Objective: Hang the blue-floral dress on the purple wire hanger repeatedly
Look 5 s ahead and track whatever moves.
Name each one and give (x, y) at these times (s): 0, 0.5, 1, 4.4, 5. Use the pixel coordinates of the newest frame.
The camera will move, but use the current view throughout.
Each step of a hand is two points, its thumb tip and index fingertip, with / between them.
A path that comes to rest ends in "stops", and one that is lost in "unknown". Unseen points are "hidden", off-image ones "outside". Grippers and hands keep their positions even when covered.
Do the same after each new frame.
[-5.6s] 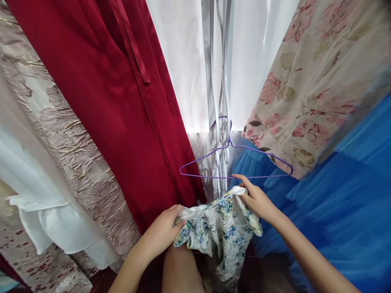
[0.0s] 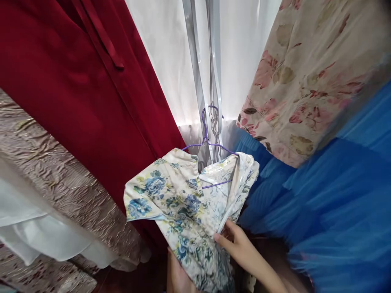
blue-floral dress: (192, 216) (198, 212) (201, 210) (258, 242) (237, 229)
right hand: (217, 237)/(216, 234) (230, 240)/(231, 247) (230, 248)/(235, 266) (300, 222)/(301, 223) (239, 153)/(231, 155)

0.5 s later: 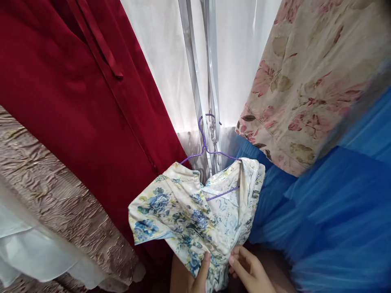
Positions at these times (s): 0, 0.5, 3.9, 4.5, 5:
blue-floral dress: (197, 224) (200, 222) (262, 262) (238, 246) (220, 217)
right hand: (231, 258)/(232, 265) (231, 267)/(237, 288) (308, 240)/(309, 242) (238, 162)/(231, 163) (242, 167)/(233, 163)

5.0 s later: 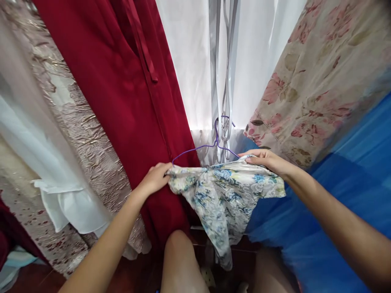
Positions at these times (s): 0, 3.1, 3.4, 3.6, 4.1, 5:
blue-floral dress: (223, 199) (223, 203) (218, 209) (215, 208) (212, 205) (229, 195)
purple wire hanger: (218, 156) (228, 156) stops
right hand: (246, 161)/(239, 157) (281, 165)/(272, 167) (289, 194)/(297, 185) (238, 226)/(238, 222) (218, 220)/(220, 223) (232, 231)/(240, 243)

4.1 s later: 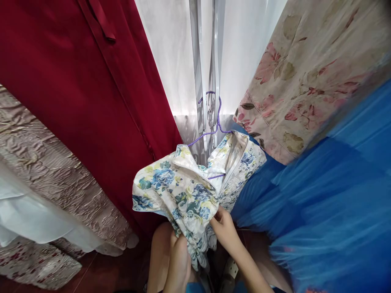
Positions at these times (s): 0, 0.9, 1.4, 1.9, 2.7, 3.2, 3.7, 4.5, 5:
blue-floral dress: (199, 199) (217, 187) (215, 186) (208, 193) (212, 201) (214, 198) (213, 191) (243, 193) (240, 242)
left hand: (192, 227)/(184, 212) (218, 229)/(220, 224) (220, 230)/(223, 233) (213, 230)/(217, 233) (208, 191)/(208, 172) (202, 143)/(205, 149) unknown
right hand: (205, 214)/(207, 217) (219, 225)/(227, 237) (218, 230)/(224, 246) (222, 196)/(217, 201) (232, 169)/(227, 174) (222, 178)/(224, 187) (228, 213)/(233, 223) (242, 210)/(239, 211) (237, 223)/(236, 224)

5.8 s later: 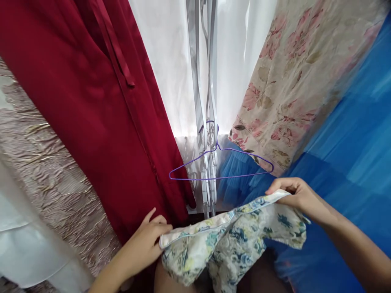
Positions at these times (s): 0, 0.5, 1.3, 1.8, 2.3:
blue-floral dress: (232, 240) (202, 212) (225, 221) (234, 222) (216, 214)
left hand: (169, 236)/(171, 244) (164, 169)/(169, 164) (178, 175)/(182, 177) (173, 179)/(176, 175) (158, 186)/(160, 187)
right hand: (266, 199)/(264, 197) (240, 186)/(235, 186) (274, 178)/(269, 160) unknown

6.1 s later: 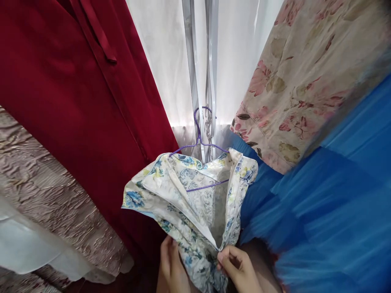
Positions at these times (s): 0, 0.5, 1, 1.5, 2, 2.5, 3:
blue-floral dress: (199, 212) (201, 207) (204, 202) (204, 201) (206, 204) (200, 207) (209, 191)

